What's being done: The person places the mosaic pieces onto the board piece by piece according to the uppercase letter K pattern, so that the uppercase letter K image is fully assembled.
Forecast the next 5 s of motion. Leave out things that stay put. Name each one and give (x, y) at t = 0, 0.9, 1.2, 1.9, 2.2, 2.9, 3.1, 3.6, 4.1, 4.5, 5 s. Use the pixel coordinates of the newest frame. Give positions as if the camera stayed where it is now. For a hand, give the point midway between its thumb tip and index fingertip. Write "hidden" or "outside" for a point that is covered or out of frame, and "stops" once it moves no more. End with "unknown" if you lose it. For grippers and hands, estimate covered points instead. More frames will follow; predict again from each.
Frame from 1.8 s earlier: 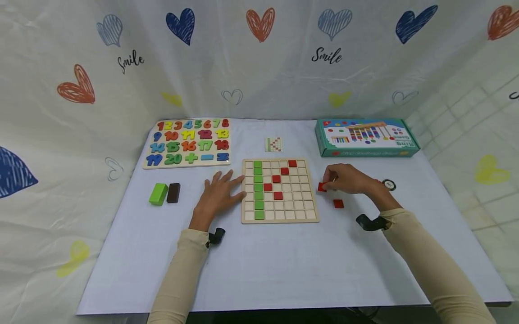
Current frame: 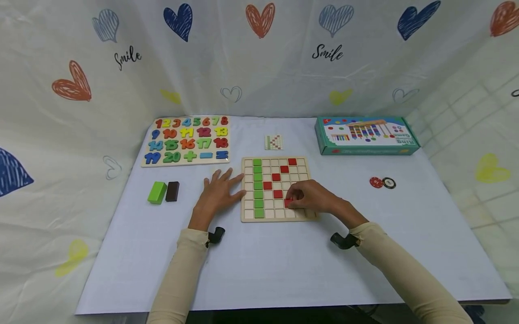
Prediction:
red square mosaic tile: (338, 204) (338, 204) (338, 204) (337, 202) (338, 200) (338, 201) (338, 201) (337, 201) (320, 192) (300, 211) (300, 212)
right hand: (295, 205) (303, 198) (324, 197) (345, 204) (345, 203) (345, 203) (345, 203) (344, 203) (328, 196) (307, 210) (307, 215)

